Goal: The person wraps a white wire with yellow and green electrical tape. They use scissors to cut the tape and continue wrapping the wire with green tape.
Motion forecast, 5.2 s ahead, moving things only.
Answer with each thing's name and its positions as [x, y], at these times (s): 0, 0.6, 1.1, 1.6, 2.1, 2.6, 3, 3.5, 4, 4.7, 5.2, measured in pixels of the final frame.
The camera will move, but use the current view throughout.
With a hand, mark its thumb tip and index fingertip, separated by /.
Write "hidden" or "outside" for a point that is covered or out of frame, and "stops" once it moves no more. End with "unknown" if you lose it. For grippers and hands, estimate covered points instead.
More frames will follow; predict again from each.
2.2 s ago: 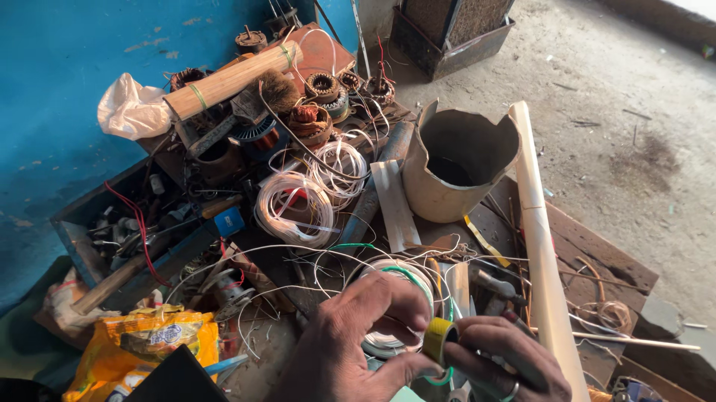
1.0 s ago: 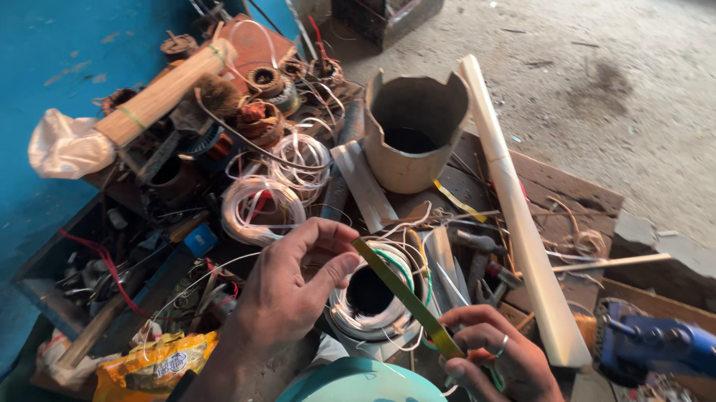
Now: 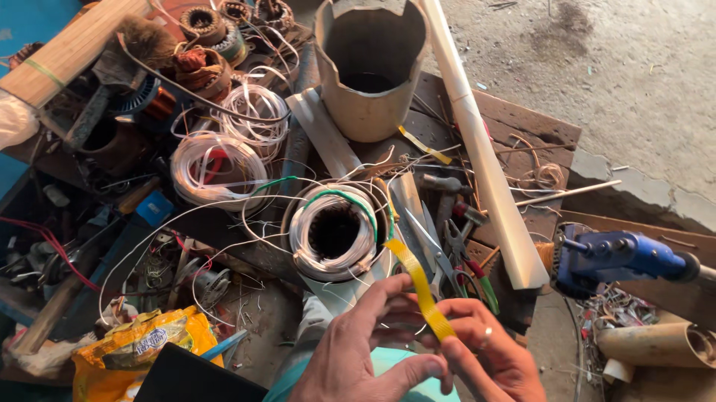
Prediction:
yellow electrical tape roll: [444, 334] [403, 303] [394, 333] [362, 317] [360, 298] [355, 301] [353, 304] [387, 251] [404, 225] stops
large metal scissors: [437, 256] [437, 256] [440, 254] [510, 296] [488, 329] [458, 323] [446, 318] [479, 289] [460, 250] stops
folded white insulation sheet: [411, 221] [411, 221] [411, 221] [436, 215] [443, 284] stops
cut strip of yellow tape: hidden hidden hidden hidden hidden hidden [388, 262] hidden hidden hidden [301, 317]
left hand: [435, 363]/[411, 279] [409, 334]/[416, 283] [382, 362]/[403, 282] [352, 350]/[383, 268] [361, 331]/[395, 257] [353, 333]/[394, 263] [355, 333]/[404, 260] [435, 255]/[465, 243] [439, 328]/[454, 327] [335, 340]/[344, 326] [271, 331]/[272, 316]
right hand: [454, 344]/[436, 338] [466, 284]/[464, 270] [438, 300]/[458, 249] [509, 333]/[489, 294] [516, 392]/[487, 317] [495, 365]/[470, 323] [486, 368]/[462, 310] [467, 323]/[493, 293] [494, 290]/[488, 258] [392, 351]/[375, 297] [333, 329]/[319, 289]

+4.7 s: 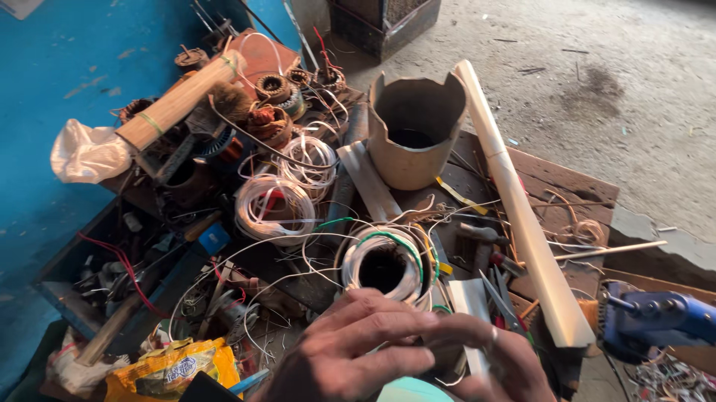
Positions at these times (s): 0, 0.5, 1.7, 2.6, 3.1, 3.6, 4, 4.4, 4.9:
cut strip of yellow tape: hidden [376, 347] [391, 343] [357, 334] [355, 356] [349, 347] [344, 340] [339, 332] [332, 321]
white wire with black sleeve: hidden hidden hidden hidden hidden hidden hidden [325, 331] [318, 311]
left hand: [410, 370]/[418, 357] [355, 357]/[358, 342] [342, 347]/[334, 345] [331, 344]/[333, 336] [335, 355]/[345, 355] [338, 335]/[354, 347] [318, 348]/[337, 358] [315, 342]/[330, 356] [304, 311]/[309, 320]
right hand: [456, 388]/[436, 334] [400, 361]/[386, 322] [365, 356]/[368, 341] [368, 333]/[373, 327] [357, 361]/[368, 346] [364, 335]/[364, 306] [343, 370]/[319, 333] [347, 376]/[327, 334] [357, 345]/[359, 312]

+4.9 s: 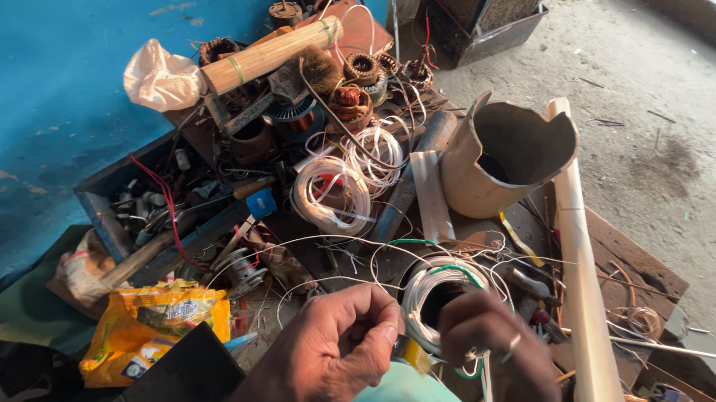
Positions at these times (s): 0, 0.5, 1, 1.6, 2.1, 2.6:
cut strip of yellow tape: [417, 356] [420, 353] [435, 376] outside outside hidden
white wire with black sleeve: [403, 338] [414, 325] [427, 381] outside outside outside
left hand: [390, 335]/[388, 344] [406, 349]/[404, 354] [418, 379]/[413, 379] outside outside [434, 372]/[435, 363]
right hand: [447, 396]/[446, 354] [429, 352]/[436, 326] [444, 390]/[438, 362] outside outside outside

